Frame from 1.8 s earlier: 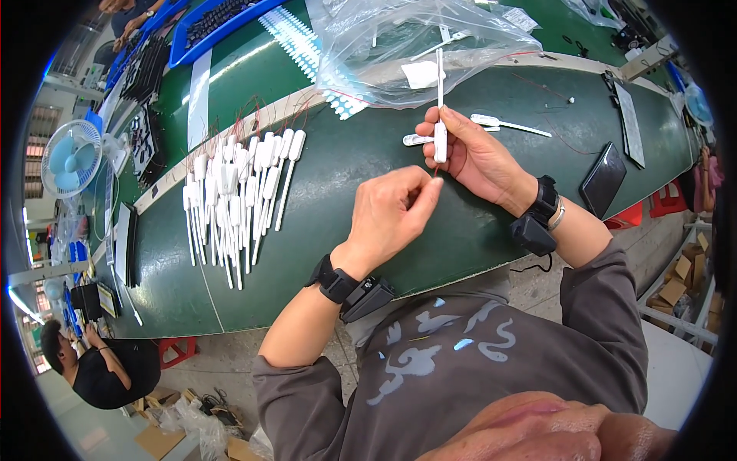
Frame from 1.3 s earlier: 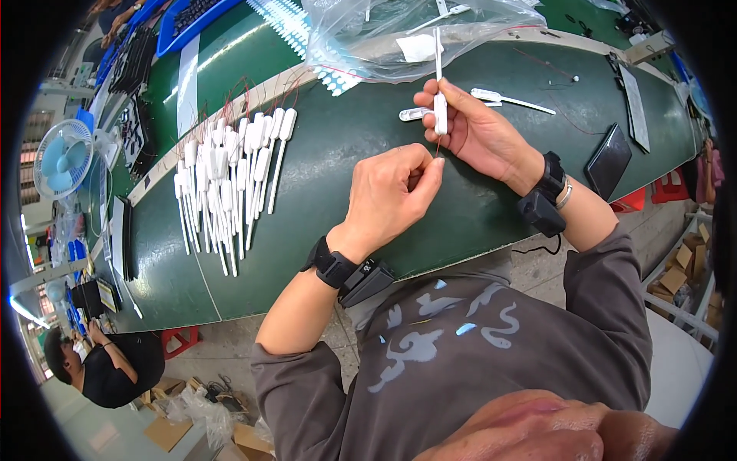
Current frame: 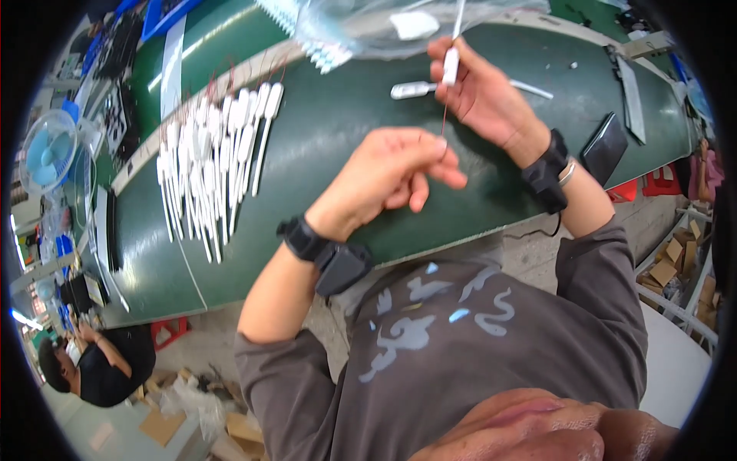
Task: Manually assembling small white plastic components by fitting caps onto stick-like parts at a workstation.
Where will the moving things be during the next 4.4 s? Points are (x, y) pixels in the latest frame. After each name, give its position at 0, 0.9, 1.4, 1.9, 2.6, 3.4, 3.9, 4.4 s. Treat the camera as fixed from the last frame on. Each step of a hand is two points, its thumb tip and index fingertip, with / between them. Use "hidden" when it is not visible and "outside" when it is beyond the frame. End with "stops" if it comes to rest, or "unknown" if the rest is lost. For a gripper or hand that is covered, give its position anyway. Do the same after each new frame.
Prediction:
white plastic stick with thick head and thin wire: (456, 37) (401, 113) (394, 108) (392, 104) (387, 106) (359, 86) (402, 113) (402, 116)
left hand: (440, 142)/(451, 164) (373, 97)/(377, 77) (364, 93)/(369, 80) (345, 80)/(349, 75) (343, 81)/(348, 72) (302, 74)/(306, 65) (398, 120)/(402, 104) (396, 124)/(399, 109)
right hand: (466, 40)/(438, 39) (419, 120)/(423, 150) (414, 111)/(422, 143) (419, 97)/(406, 140) (423, 107)/(429, 144) (420, 119)/(400, 95) (424, 127)/(418, 99) (421, 130)/(417, 104)

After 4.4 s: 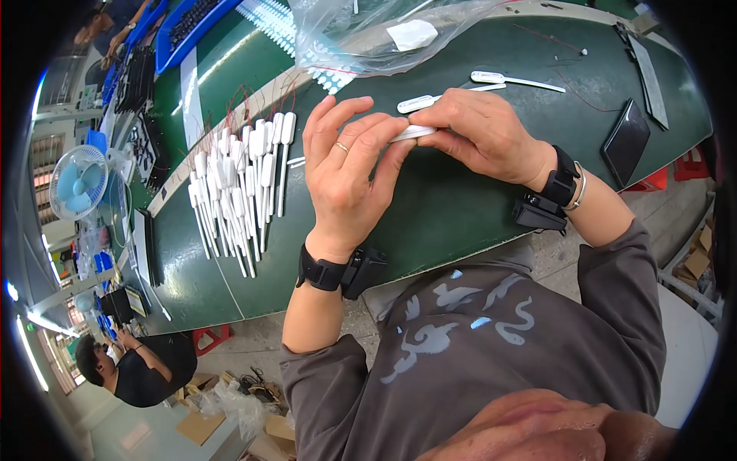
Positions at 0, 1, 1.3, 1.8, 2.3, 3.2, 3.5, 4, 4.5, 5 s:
white plastic stick with thick head and thin wire: (405, 134) (371, 103) (357, 122) (371, 108) (378, 108) (380, 111) (376, 113) (373, 120) (379, 105) (372, 125)
left hand: (402, 141)/(401, 127) (368, 136)/(358, 117) (403, 125)/(405, 112) (389, 126)/(393, 109) (396, 131)/(401, 119) (398, 132)/(402, 124) (397, 131)/(399, 122) (397, 137)/(395, 126) (399, 129)/(401, 116) (396, 133)/(398, 127)
right hand: (428, 144)/(418, 120) (442, 107)/(441, 87) (432, 126)/(423, 116) (418, 145)/(406, 141) (417, 144)/(411, 141) unknown

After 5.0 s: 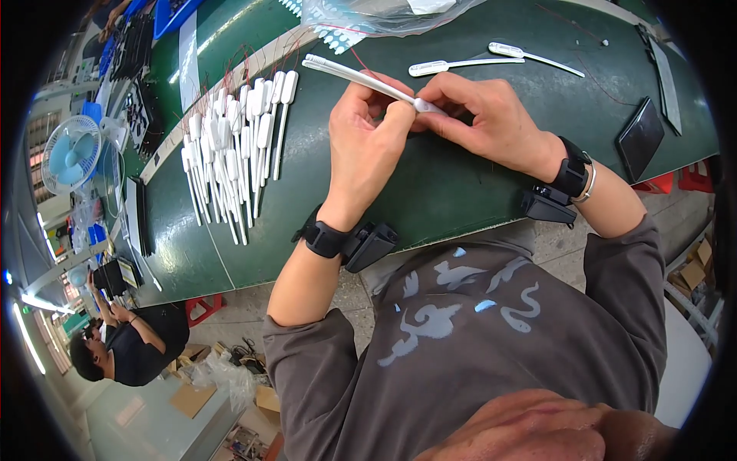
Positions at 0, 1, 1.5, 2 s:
white plastic stick with thick head and thin wire: (380, 86) (405, 89) (401, 78) (409, 76)
left hand: (406, 97)/(408, 91) (393, 85)/(402, 73) (338, 61)/(347, 47) (351, 66)/(349, 48)
right hand: (431, 115)/(425, 105) (430, 109)/(428, 118) (428, 97)/(427, 117) (430, 89)/(409, 92)

